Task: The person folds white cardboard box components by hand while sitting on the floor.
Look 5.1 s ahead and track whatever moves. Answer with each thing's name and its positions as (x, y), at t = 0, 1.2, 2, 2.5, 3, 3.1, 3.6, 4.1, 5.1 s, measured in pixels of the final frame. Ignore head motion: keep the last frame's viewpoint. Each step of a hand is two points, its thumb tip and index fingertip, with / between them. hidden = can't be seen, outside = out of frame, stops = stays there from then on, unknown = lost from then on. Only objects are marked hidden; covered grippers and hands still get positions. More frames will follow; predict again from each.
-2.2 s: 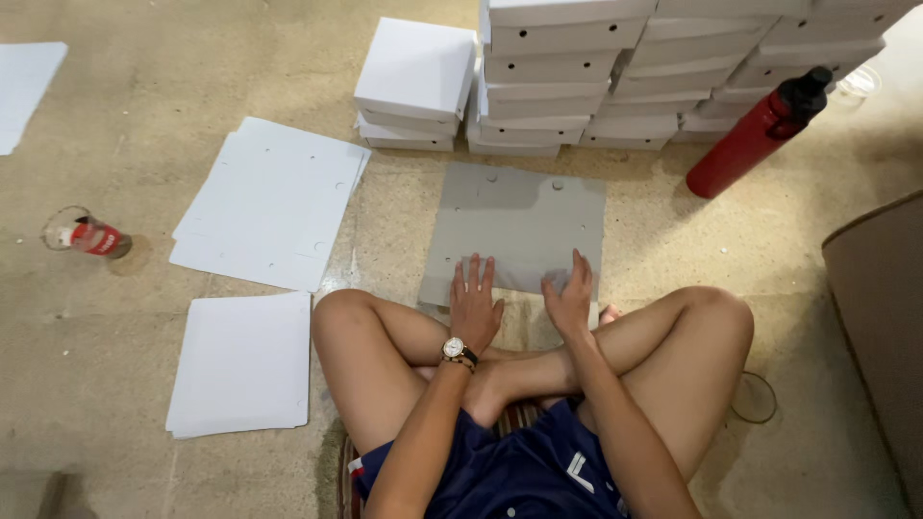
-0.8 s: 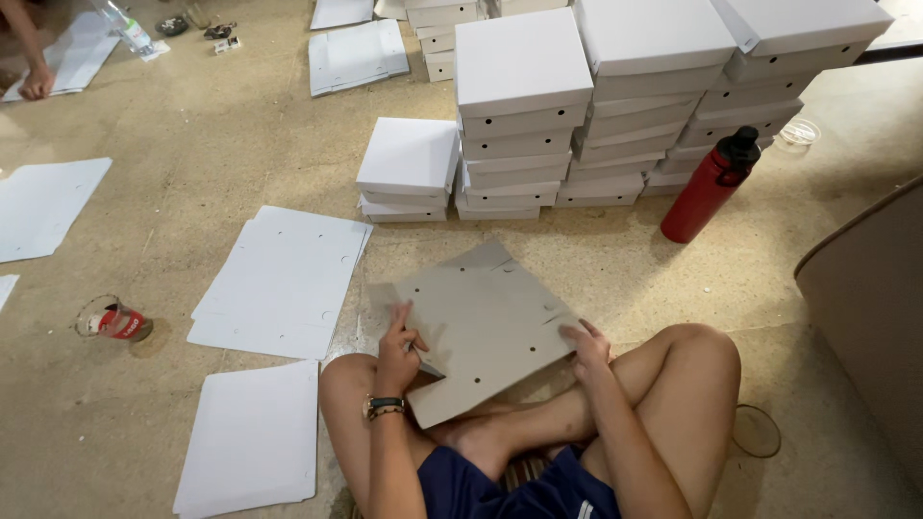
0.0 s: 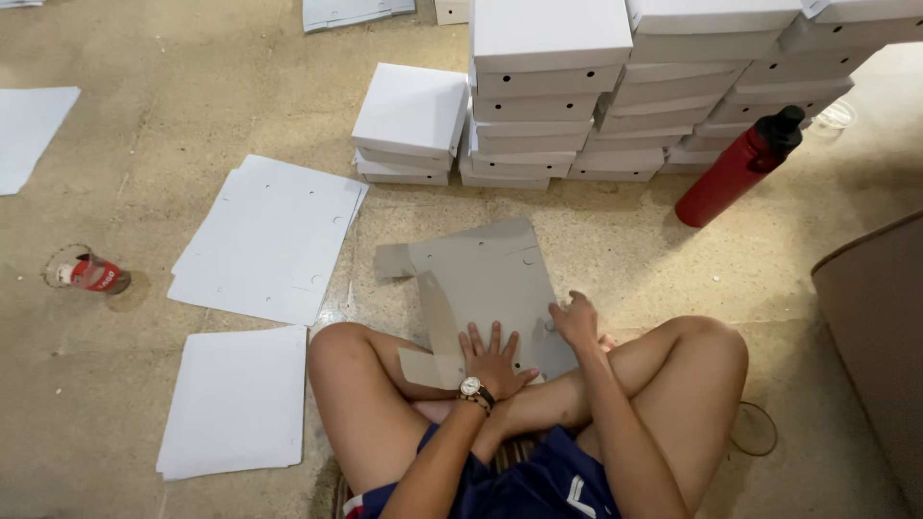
grey and white cardboard box blank: (483, 306) (454, 300) (453, 291) (450, 285) (464, 288) (473, 290) (471, 284) (512, 278) (509, 257)
left hand: (539, 372)/(514, 334) (488, 331)/(480, 324) (484, 329)/(465, 285) (495, 322)/(459, 276) (509, 327)/(475, 291) (512, 346)/(482, 304) (503, 351)/(497, 353) (478, 334)/(464, 335) (478, 297)/(468, 269)
right hand: (553, 305)/(573, 293) (483, 295)/(490, 296) (465, 287)/(473, 262) (458, 280)/(470, 249) (495, 264)/(518, 236) (527, 267)/(551, 243) (513, 337)/(519, 306) (546, 330)/(566, 333) (499, 341)/(497, 305)

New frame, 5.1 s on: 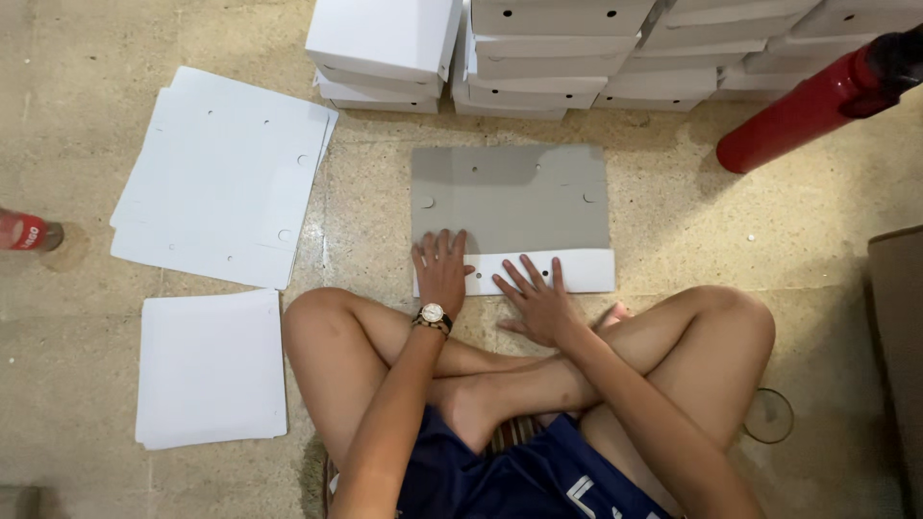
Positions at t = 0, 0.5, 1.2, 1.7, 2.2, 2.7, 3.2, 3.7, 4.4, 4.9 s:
grey and white cardboard box blank: (511, 221) (510, 220) (487, 236) (492, 245) (480, 241) (490, 247) (486, 247) (492, 259) (498, 271) (500, 251)
left hand: (473, 266)/(460, 233) (504, 284)/(480, 246) (510, 322)/(487, 259) (510, 333)/(502, 262) (505, 331)/(488, 256) (504, 333)/(483, 257) (410, 296)/(396, 254) (428, 299)/(408, 263) (469, 398)/(446, 312) (440, 313)/(441, 317)
right hand: (496, 323)/(495, 278) (500, 313)/(496, 274) (573, 254)/(596, 240) (515, 279)/(540, 225) (477, 274)/(500, 235) (550, 259)/(557, 234) (568, 281)/(603, 266) (524, 328)/(522, 326) (534, 304)/(533, 300) (554, 305)/(546, 304)

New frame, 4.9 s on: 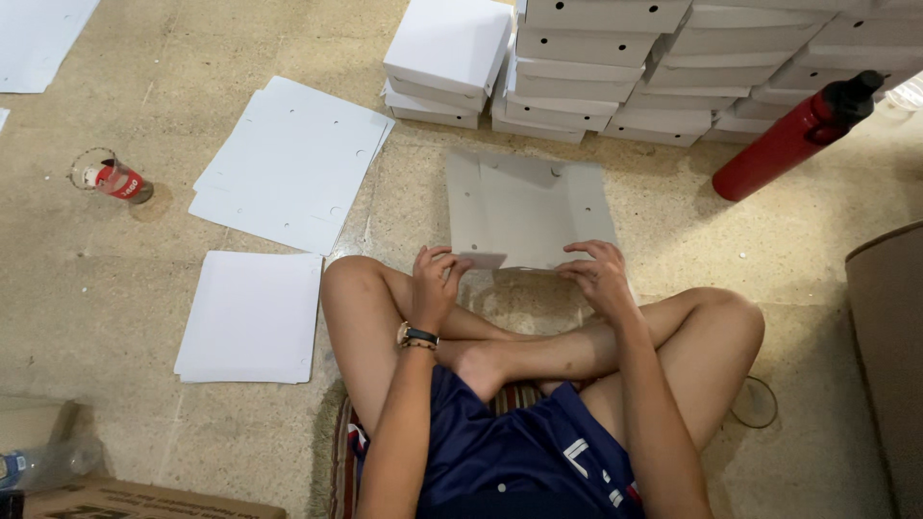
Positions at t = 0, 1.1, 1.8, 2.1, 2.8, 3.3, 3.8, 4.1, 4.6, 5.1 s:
left hand: (470, 258)/(469, 266) (518, 271)/(514, 283) (534, 280)/(529, 280) (533, 279)/(527, 278) (532, 281)/(527, 280) (528, 297)/(526, 278) (522, 292)/(523, 278) (522, 289)/(523, 279) (524, 287)/(527, 275) (528, 282)/(530, 272)
right hand: (566, 273)/(559, 270) (547, 291)/(561, 294) (534, 300)/(550, 288) (534, 299)/(550, 286) (529, 302)/(546, 289) (535, 301)/(550, 287) (536, 298)/(550, 284) (535, 298)/(548, 285) (533, 295)/(545, 281) (530, 290)/(545, 278)

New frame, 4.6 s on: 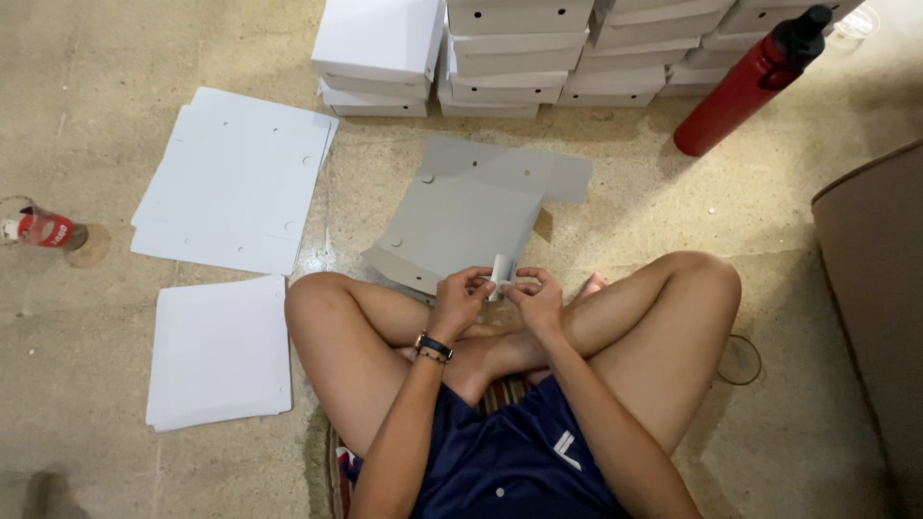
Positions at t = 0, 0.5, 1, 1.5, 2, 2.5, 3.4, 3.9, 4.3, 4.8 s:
grey and white cardboard box blank: (470, 221) (465, 217) (459, 219) (447, 222) stops
left hand: (493, 284)/(494, 271) (495, 279)/(496, 268) (492, 280)/(495, 268) (497, 274)/(495, 264) (424, 290)/(433, 281) (467, 280)/(478, 282) (467, 283)/(477, 281) (501, 277)/(509, 266) (496, 264)/(500, 262) (494, 265)/(503, 252)
right hand: (504, 289)/(515, 273) (499, 285)/(514, 270) (505, 287)/(513, 271) (506, 302)/(507, 267) (549, 261)/(580, 253) (526, 279)/(537, 265) (531, 265)/(531, 259) (507, 275)/(499, 267) (503, 260)/(520, 266) (509, 266)/(509, 265)

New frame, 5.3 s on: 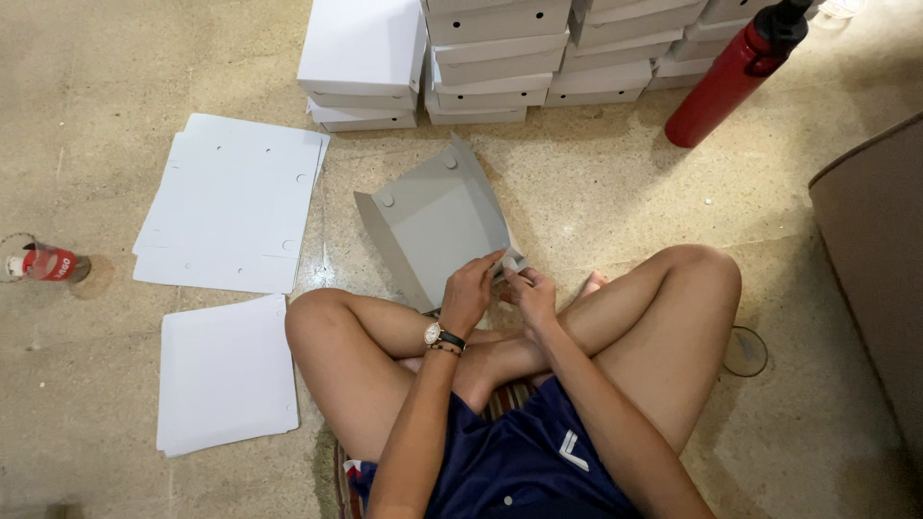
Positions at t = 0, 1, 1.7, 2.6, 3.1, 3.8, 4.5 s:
left hand: (490, 271)/(505, 252) (519, 286)/(518, 266) (479, 280)/(457, 240) (468, 290)/(470, 291) (474, 274)/(473, 272) (476, 274)/(473, 269) (481, 283)/(477, 273)
right hand: (506, 270)/(508, 273) (528, 263)/(521, 272) (510, 255)/(539, 244) (505, 279)/(507, 282) (495, 279)/(505, 263) (486, 281)/(496, 266) (486, 286)/(491, 271)

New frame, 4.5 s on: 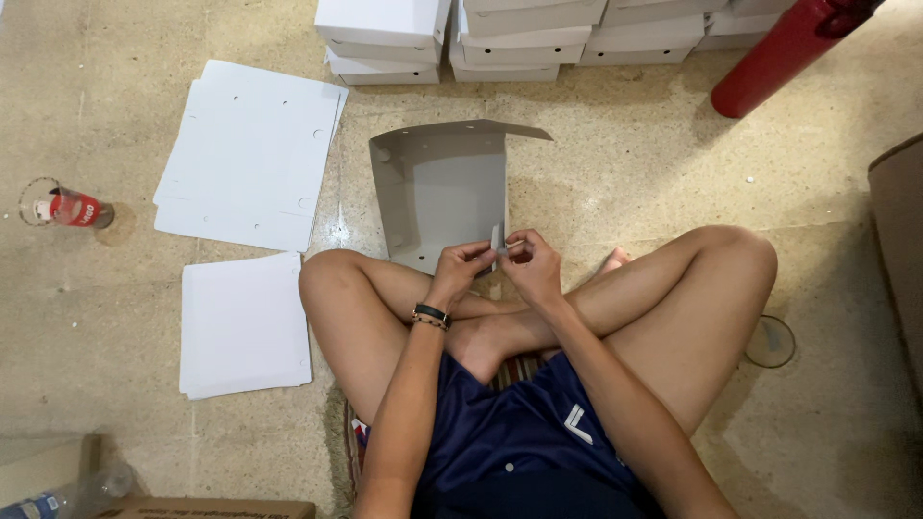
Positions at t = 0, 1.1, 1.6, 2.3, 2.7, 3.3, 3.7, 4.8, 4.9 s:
grey and white cardboard box blank: (451, 199) (475, 205) (470, 196) (475, 198) (476, 202) (472, 208) stops
left hand: (496, 254)/(493, 243) (439, 270)/(451, 259) (487, 258)/(499, 257) (482, 262)/(498, 264) (489, 266)/(504, 269) (498, 273)/(501, 274) (498, 261)/(501, 257) (514, 255)/(502, 264) (515, 255)/(503, 263)
right hand: (502, 258)/(508, 242) (544, 247)/(547, 235) (528, 267)/(536, 249) (550, 247)/(548, 249) (553, 248)/(553, 247) (555, 245)/(553, 244) (556, 242)/(554, 239) (556, 228)/(559, 233) (558, 227)/(561, 233)

